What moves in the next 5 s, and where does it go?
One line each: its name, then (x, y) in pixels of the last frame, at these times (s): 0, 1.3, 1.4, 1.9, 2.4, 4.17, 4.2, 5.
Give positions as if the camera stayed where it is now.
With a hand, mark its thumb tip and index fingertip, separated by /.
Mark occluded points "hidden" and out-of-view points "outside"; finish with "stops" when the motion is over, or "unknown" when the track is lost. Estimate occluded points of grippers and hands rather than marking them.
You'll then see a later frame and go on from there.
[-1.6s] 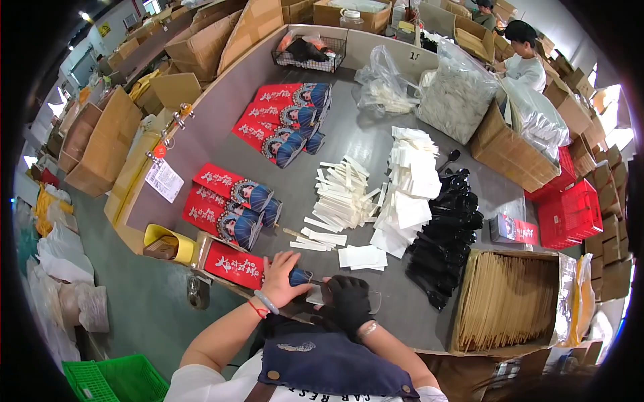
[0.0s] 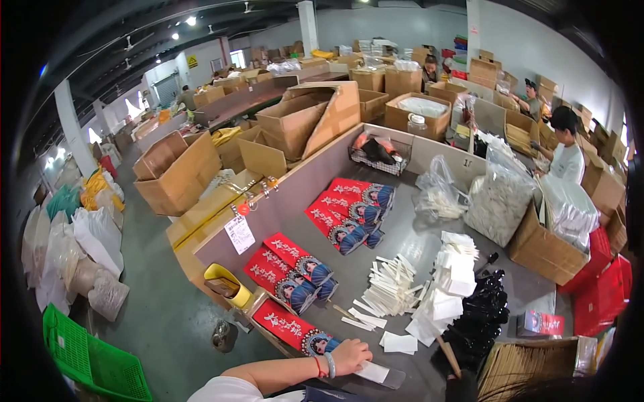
clear plastic loading guide: (374, 374) (374, 374) (374, 374) (390, 377) (390, 366) (380, 366) stops
red and blue printed pouch: (294, 331) (305, 328) (305, 328) (318, 335) (316, 319) (311, 257) stops
pair of wooden chopsticks: (450, 358) (376, 374) (375, 374) (369, 376) hidden hidden hidden hidden
folded white napkin: (371, 372) (354, 365) (354, 365) hidden hidden hidden hidden hidden
folded white napkin: hidden (400, 342) (400, 342) (400, 342) (400, 342) (397, 342) (397, 342) (370, 369)
left hand: (362, 367)/(366, 361) (332, 370)/(346, 348) (331, 369)/(345, 345) (350, 377)/(371, 358) (348, 349)/(354, 348) (387, 348)/(388, 338) (386, 348)/(387, 337) (352, 377)/(361, 366)
right hand: (455, 380)/(462, 377) (401, 389)/(402, 378) (400, 389)/(399, 377) (378, 381)/(379, 376) (385, 382)/(401, 364) outside/(518, 401) outside (440, 372)/(442, 370)

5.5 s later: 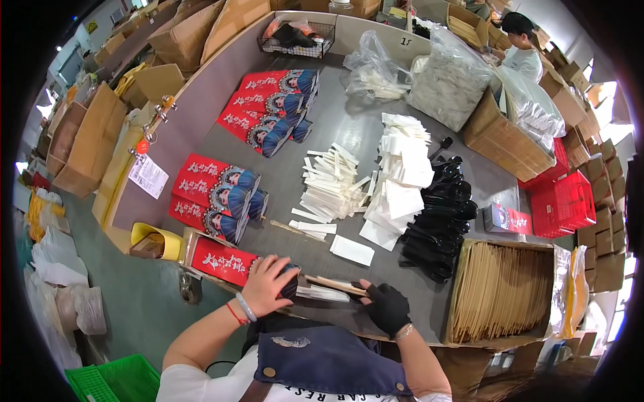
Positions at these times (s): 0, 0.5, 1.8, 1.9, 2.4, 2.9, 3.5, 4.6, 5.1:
clear plastic loading guide: (332, 293) (332, 293) (347, 295) (338, 294) stops
red and blue printed pouch: (245, 268) (254, 271) (214, 189) stops
pair of wooden chopsticks: hidden hidden hidden hidden hidden hidden (441, 240) (353, 263) (335, 289)
black plastic spoon: (347, 286) (323, 282) hidden hidden hidden hidden hidden hidden hidden
black plastic spoon: hidden hidden hidden hidden hidden hidden hidden (382, 265) (335, 283)
folded white napkin: (352, 250) (352, 250) (352, 250) (352, 250) (352, 250) (352, 250) (352, 252) (332, 289) (321, 293)
white wrapped toothpick: hidden hidden (316, 226) (316, 226) (316, 223) (331, 240) (348, 251) hidden hidden
left hand: (291, 304)/(297, 275) (307, 300)/(316, 270) (301, 286)/(282, 250) (302, 285)/(284, 250) (308, 229)/(308, 226) (326, 242)/(324, 239) (337, 258)/(335, 246) (310, 304)/(314, 292) (293, 301)/(298, 278)
right hand: (361, 300)/(361, 285) (357, 300)/(355, 294) (347, 312)/(357, 288) (330, 307)/(340, 283) (459, 291)/(468, 287) (490, 303)/(497, 301) (450, 273)/(453, 266) (388, 276)/(383, 269) (362, 297)/(358, 285)

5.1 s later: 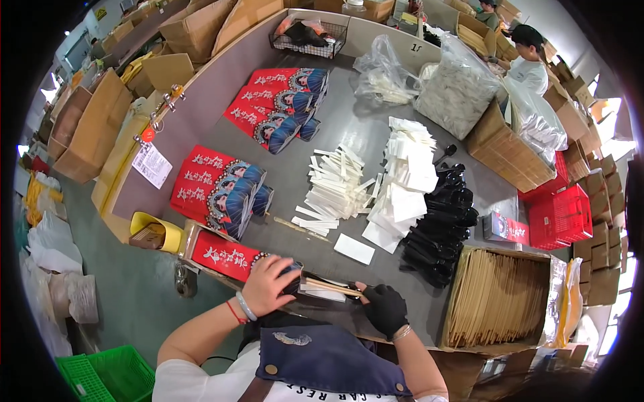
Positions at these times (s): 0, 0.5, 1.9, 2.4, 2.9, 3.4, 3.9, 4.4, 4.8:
clear plastic loading guide: (334, 291) (334, 291) (358, 291) (328, 285) (338, 290) stops
red and blue printed pouch: (245, 264) (246, 263) (216, 189) stops
white wrapped toothpick: hidden hidden hidden hidden (311, 235) (312, 237) (343, 252) hidden hidden
left hand: (293, 299)/(300, 276) (290, 298)/(303, 276) (299, 280)/(287, 249) (299, 283)/(284, 247) (309, 229)/(310, 225) (307, 233)/(305, 232) (334, 256)/(334, 252) (331, 261)/(331, 257) (333, 257)/(333, 254)
right hand: (362, 298)/(358, 285) (360, 303)/(353, 288) (354, 304)/(367, 283) (316, 299)/(326, 276) (429, 294)/(442, 289) (483, 306)/(488, 308) stops

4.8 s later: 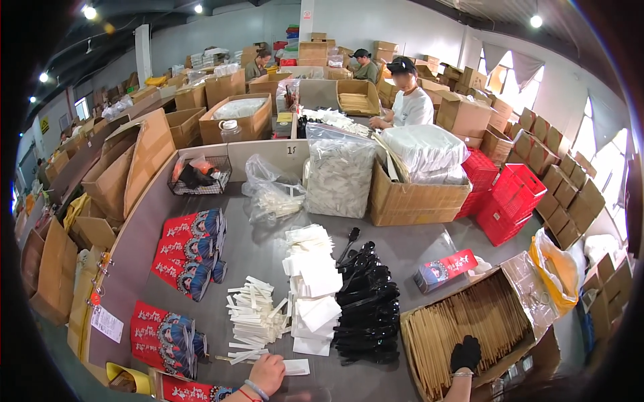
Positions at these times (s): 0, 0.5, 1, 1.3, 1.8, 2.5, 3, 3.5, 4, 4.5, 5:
pair of wooden chopsticks: hidden hidden hidden hidden hidden hidden (402, 355) (350, 350) (342, 335) (333, 337) (336, 339)
folded white napkin: (294, 367) (294, 370) (296, 370) (294, 371) (295, 371) (294, 370) (297, 379) (288, 399) outside stops
left hand: (284, 372)/(282, 371) (286, 377)/(282, 376) (290, 379)/(287, 376) (289, 382)/(287, 380) (291, 382)/(287, 379) (290, 382)/(286, 379) (289, 391)/(287, 388) outside stops
right hand: (461, 345)/(465, 345) (459, 346)/(464, 344) (461, 344)/(465, 344) (459, 345)/(466, 342) (460, 343)/(466, 340) (476, 341)/(482, 337) (397, 365)/(398, 366) (365, 365)/(367, 360) (366, 350)/(364, 343) (356, 349)/(359, 342) (363, 351)/(363, 343)

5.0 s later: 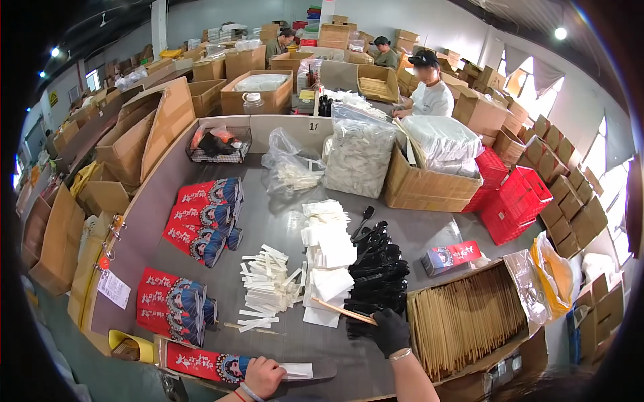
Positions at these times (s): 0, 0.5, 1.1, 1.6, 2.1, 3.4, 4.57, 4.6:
clear plastic loading guide: (302, 371) (302, 371) (302, 371) (302, 371) (302, 371) (321, 361) (316, 365) (316, 365)
red and blue printed pouch: (216, 366) (217, 364) (220, 362) (217, 359) (217, 364) (173, 293) stops
pair of wooden chopsticks: (345, 312) (267, 368) (365, 346) (317, 349) (292, 372) hidden hidden hidden
black plastic spoon: (366, 324) (295, 364) (300, 365) (300, 365) (290, 367) hidden hidden hidden
folded white napkin: (295, 371) (283, 379) (277, 386) (277, 386) (277, 386) hidden hidden hidden
left hand: (283, 377)/(283, 375) (282, 384)/(282, 377) (286, 389)/(290, 374) (269, 384)/(267, 364) (267, 388)/(262, 365) (233, 360)/(242, 347) (265, 370)/(241, 348) (265, 370)/(241, 348)
right hand: (370, 326)/(370, 318) (302, 369)/(303, 365) (351, 355)/(353, 351) (339, 365)/(338, 352) (323, 375)/(312, 366) (320, 376)/(328, 355) (310, 376)/(315, 358) (311, 376)/(316, 358)

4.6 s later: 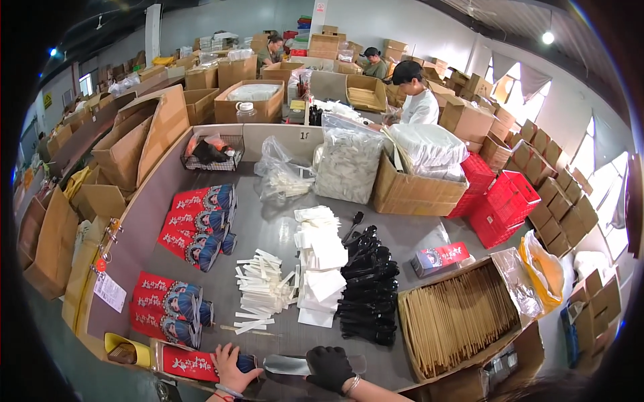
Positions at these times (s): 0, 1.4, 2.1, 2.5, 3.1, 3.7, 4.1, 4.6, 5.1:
clear plastic loading guide: (312, 366) (292, 371) stops
pair of wooden chopsticks: hidden hidden hidden (464, 299) (370, 338) (364, 332) (347, 322) (341, 324) (342, 326)
folded white napkin: (316, 318) (316, 318) (312, 326) (303, 338) (303, 338) hidden hidden hidden hidden
small bunch of white napkins: (325, 285) (325, 285) (325, 285) (325, 285) (325, 285) (306, 331) stops
white wrapped toothpick: hidden (261, 334) (315, 340) (313, 325) hidden hidden hidden hidden hidden
left hand: (261, 373)/(237, 352) (251, 332)/(249, 331) (307, 339)/(310, 336) (306, 329)/(305, 326) (319, 297)/(319, 294) (293, 330)/(292, 327) (294, 337)/(293, 335) (295, 344)/(292, 327) (295, 344)/(291, 331)
right hand: (307, 377)/(311, 359) (435, 336)/(446, 329) (452, 334)/(457, 334) (452, 326)/(450, 328) (358, 353)/(358, 357) (361, 348)/(361, 350) (361, 339)/(366, 330) (360, 341)/(364, 333) (360, 342)/(366, 336)

